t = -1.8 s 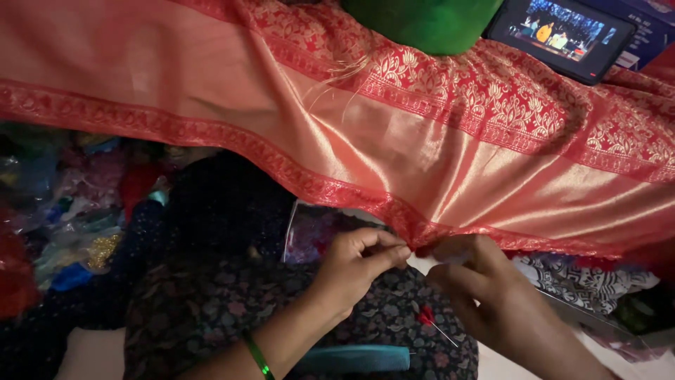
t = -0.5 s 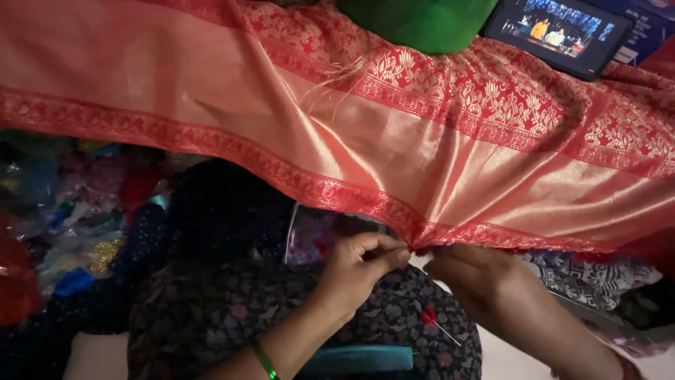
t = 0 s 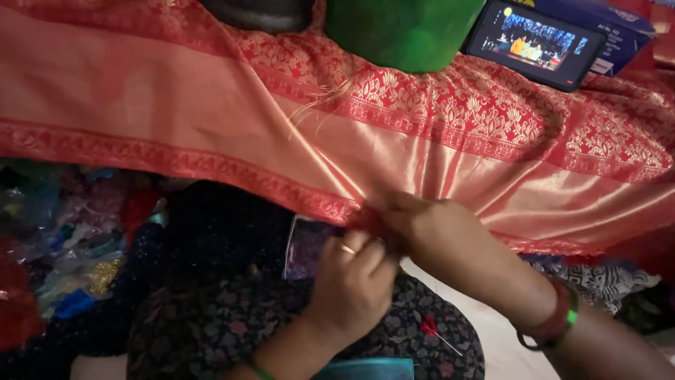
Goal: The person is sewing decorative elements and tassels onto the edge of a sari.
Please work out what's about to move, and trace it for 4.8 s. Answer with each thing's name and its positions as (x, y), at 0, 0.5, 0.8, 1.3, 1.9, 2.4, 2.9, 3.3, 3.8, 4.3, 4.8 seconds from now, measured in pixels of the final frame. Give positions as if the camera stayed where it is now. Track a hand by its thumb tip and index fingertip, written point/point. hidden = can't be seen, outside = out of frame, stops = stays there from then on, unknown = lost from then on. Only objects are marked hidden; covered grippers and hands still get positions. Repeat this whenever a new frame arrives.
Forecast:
red and gold sari: (371, 148) (364, 140) (364, 141) (359, 141) (358, 141) (359, 142) (355, 142) (353, 142) (356, 143) (354, 142) (351, 142)
small red tassel: hidden (406, 252) (398, 259) hidden hidden hidden hidden (398, 281) (408, 255) hidden hidden
left hand: (389, 270)/(394, 254) (398, 259)/(397, 253) (401, 264)/(394, 259) (393, 262)/(386, 256) (403, 272)/(395, 268) (407, 270)/(402, 263) (393, 263)/(390, 256) (401, 266)/(400, 265) (401, 284)/(400, 278) (403, 276)/(430, 256) (399, 256)/(401, 251)
right hand: (400, 238)/(392, 230) (412, 257)/(412, 255) (413, 255)/(406, 256) (409, 255)/(404, 258) (409, 260)/(407, 260) (423, 271)/(421, 259) (409, 272)/(401, 251) (414, 270)/(412, 256) (427, 246)/(427, 239) (416, 275)/(411, 265) (415, 274)/(413, 270)

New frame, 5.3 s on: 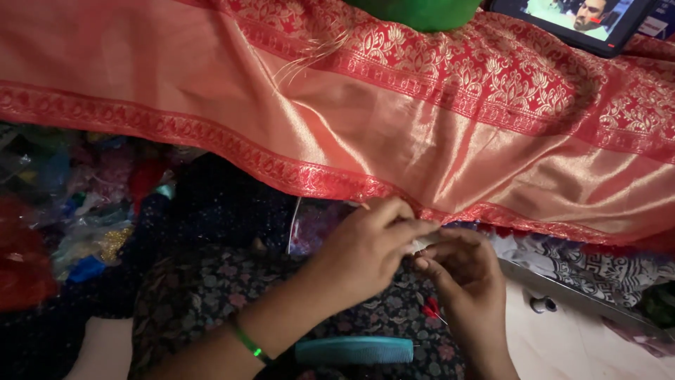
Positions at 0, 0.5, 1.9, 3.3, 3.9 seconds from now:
small red tassel: hidden (400, 244) (406, 245) (419, 245) hidden
left hand: (406, 244)/(427, 225) (399, 232)/(401, 228) (401, 223)/(406, 229) (408, 246)/(402, 245) (414, 256)/(411, 248)
right hand: (424, 263)/(442, 235) (443, 247)/(436, 232) (432, 255)/(431, 251) (438, 257)/(440, 252) (437, 251)/(434, 240)

